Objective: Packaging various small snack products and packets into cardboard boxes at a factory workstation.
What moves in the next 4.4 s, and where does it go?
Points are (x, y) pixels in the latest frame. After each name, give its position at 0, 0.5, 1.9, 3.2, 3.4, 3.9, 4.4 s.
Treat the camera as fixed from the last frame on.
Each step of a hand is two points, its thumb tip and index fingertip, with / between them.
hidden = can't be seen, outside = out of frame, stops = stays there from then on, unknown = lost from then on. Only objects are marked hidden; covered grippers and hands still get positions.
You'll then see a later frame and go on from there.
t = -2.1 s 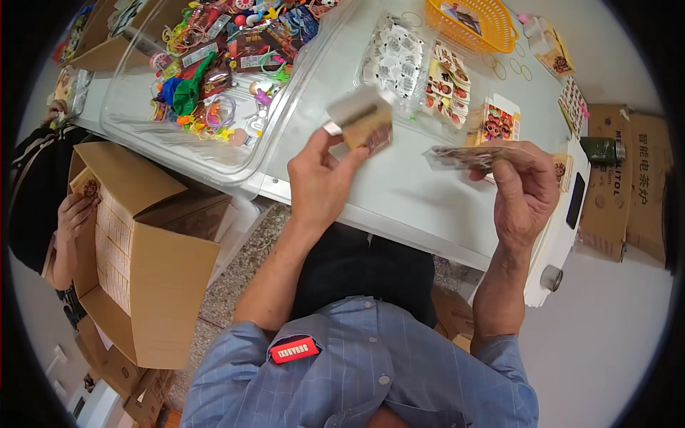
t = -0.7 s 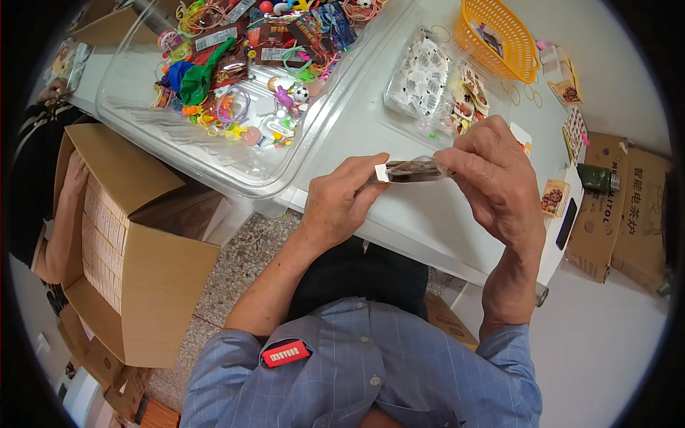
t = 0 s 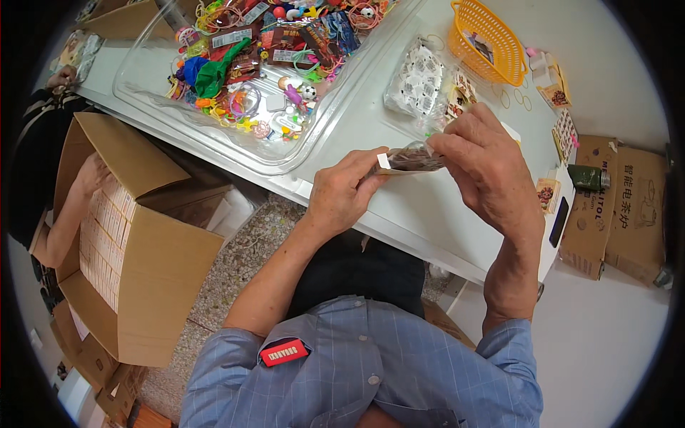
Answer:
clear-wrapped brown snack packet: (417, 157) (398, 161) (400, 162) (399, 176) (401, 177) hidden hidden
left hand: (382, 179)/(385, 151) (381, 179)/(384, 150) (378, 180)/(384, 153) (384, 170)/(388, 166) (383, 168)/(389, 164) (384, 170)/(395, 158) (376, 178)/(390, 164)
right hand: (447, 159)/(439, 145) (424, 168)/(415, 157) (427, 182)/(425, 159) (428, 185)/(429, 177) (421, 188)/(424, 179) (421, 182)/(418, 165) (411, 191)/(415, 174)

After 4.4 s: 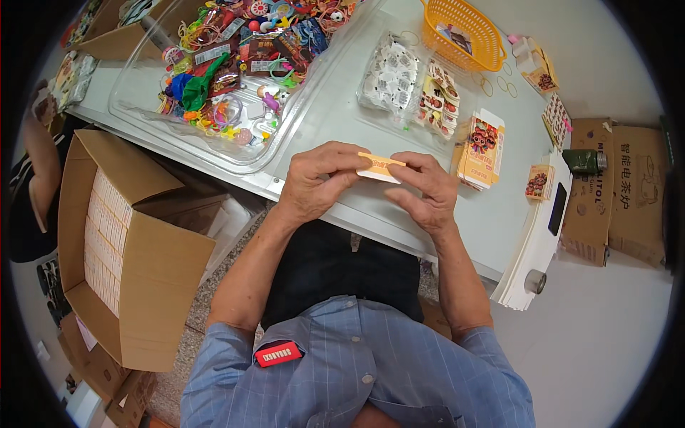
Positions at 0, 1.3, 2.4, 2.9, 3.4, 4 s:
small orange printed snack box: (380, 168) (377, 180) (378, 181) (380, 176) (529, 193) (534, 180)
left hand: (355, 174)/(365, 159) (365, 192)/(373, 175) (362, 187)/(374, 173) (358, 184)/(373, 172) (352, 176)/(352, 156) (348, 174)/(345, 162)
right hand: (390, 185)/(391, 167) (393, 190)/(391, 178) (394, 188)/(389, 178) (385, 194)/(392, 170) (531, 206)/(540, 208) (512, 155)/(524, 164)

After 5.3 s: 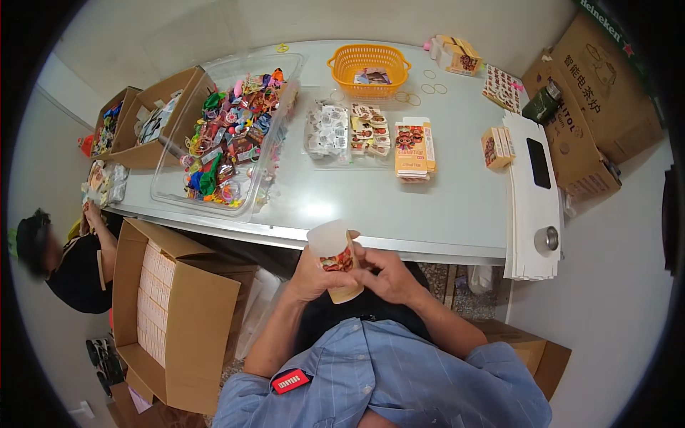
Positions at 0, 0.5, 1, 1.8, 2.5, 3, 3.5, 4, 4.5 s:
small orange printed snack box: (336, 262) (323, 287) (331, 303) (328, 304) (331, 308) (337, 285) (332, 272) (331, 261) (326, 237)
left hand: (353, 283)/(353, 233) (315, 282)/(299, 266) (325, 296)/(326, 290) (328, 293)/(329, 287) (330, 301)/(333, 293) (335, 305)/(333, 295) (320, 277)/(311, 247) (323, 269)/(316, 241) (317, 241)/(304, 220)
right hand: (354, 266)/(349, 264) (336, 286)/(333, 271) (340, 290)/(340, 288) (340, 289)/(337, 285) (344, 298)/(340, 292) (357, 279)/(350, 264) (349, 287)/(345, 238) (346, 279)/(342, 230) (340, 250)/(350, 212)

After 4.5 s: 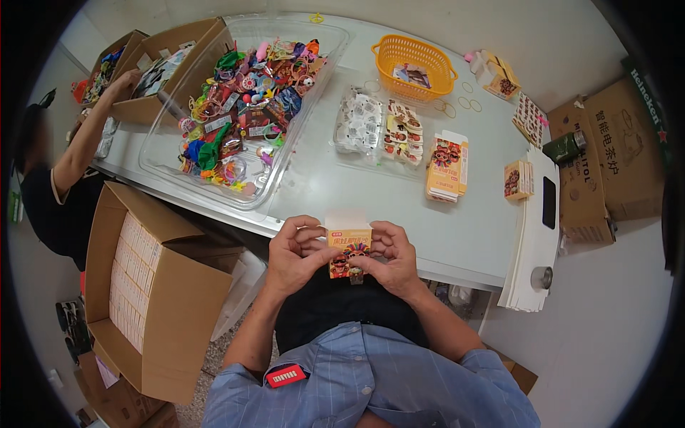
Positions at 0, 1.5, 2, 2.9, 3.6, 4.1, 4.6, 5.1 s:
small orange printed snack box: (349, 250) (351, 203) (344, 195) (354, 206) stops
black picture card: (412, 75) (430, 72) (390, 149) (372, 175) (352, 183) hidden hidden hidden
purple picture card: hidden hidden (396, 167) (391, 191) stops
small colorful sticker: hidden hidden hidden hidden hidden (410, 109) (375, 158) hidden
left hand: (332, 248)/(320, 222) (341, 214)/(334, 183) (337, 204)/(325, 172) (341, 212)/(336, 181) stops
right hand: (355, 261)/(372, 221) (437, 59)/(437, 58) (400, 133)/(395, 139) (392, 165)/(387, 159) (361, 184)/(358, 167) (410, 111)/(415, 111) (384, 155)/(383, 155) (365, 161)/(362, 150)

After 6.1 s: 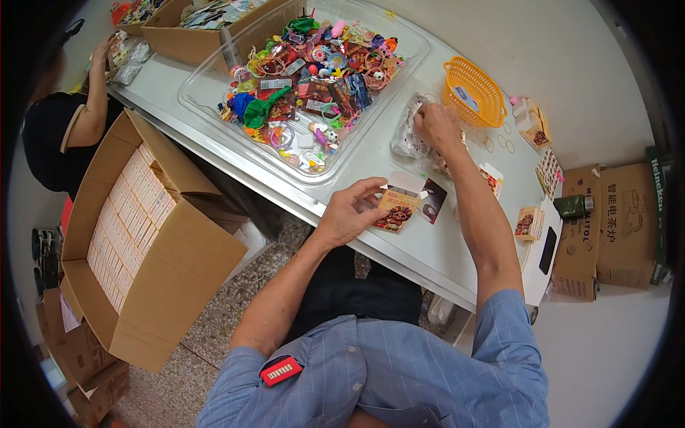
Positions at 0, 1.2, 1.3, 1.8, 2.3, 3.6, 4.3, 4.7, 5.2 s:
small orange printed snack box: (396, 209) (396, 205) (395, 206) (394, 208) (393, 205) (390, 215) (387, 219) stops
small black-and-white sticker: (417, 116) (443, 131) (424, 149) (403, 178) hidden (408, 191) stops
left hand: (386, 214)/(385, 183) (385, 210)/(383, 177) (384, 210)/(382, 177) (385, 210)/(383, 178) (384, 210)/(381, 178) (377, 221)/(380, 201) stops
right hand: (420, 116)/(423, 117) (447, 139)/(440, 140) (438, 150)/(430, 151) (420, 186)/(414, 182) (432, 183)/(427, 176) (406, 205)/(406, 206) (405, 220)/(400, 208) (399, 224)/(400, 212) (398, 220)/(400, 208)

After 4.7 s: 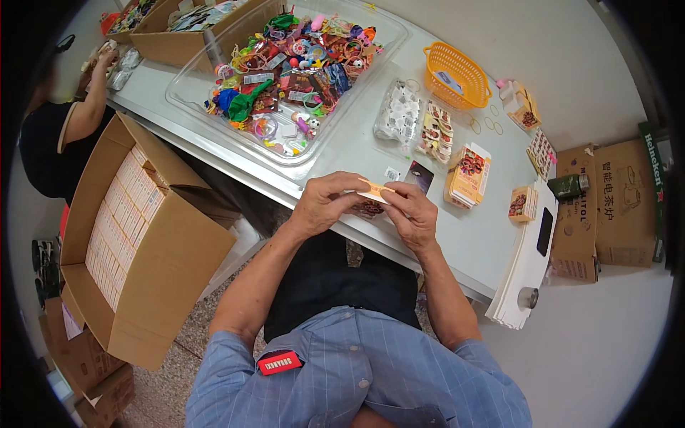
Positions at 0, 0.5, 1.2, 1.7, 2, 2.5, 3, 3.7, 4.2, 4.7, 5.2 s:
small orange printed snack box: (370, 199) (368, 200) (371, 203) (371, 204) (372, 202) (440, 214) (515, 198) stops
small orange printed snack box: (468, 173) (468, 173) (468, 173) (468, 173) (468, 173) (468, 173) (468, 173) (477, 173) (497, 173) (385, 269) (348, 271)
left hand: (357, 199)/(366, 187) (360, 196)/(364, 186) (362, 199)/(367, 188) (362, 198)/(370, 190) (358, 200)/(367, 191) (358, 196)/(361, 181) (356, 189)/(354, 180) (354, 188)/(352, 178) (352, 186)/(352, 177) (381, 298)/(400, 207) (341, 259)/(330, 236)
right hand: (384, 206)/(384, 193) (382, 202)/(383, 189) (389, 201)/(387, 196) (386, 208)/(386, 196) (383, 210)/(384, 196) (450, 227)/(464, 216) (517, 193)/(526, 197) (482, 165)/(481, 175) (505, 168)/(499, 168) (396, 242)/(385, 237) (355, 270)/(347, 269)

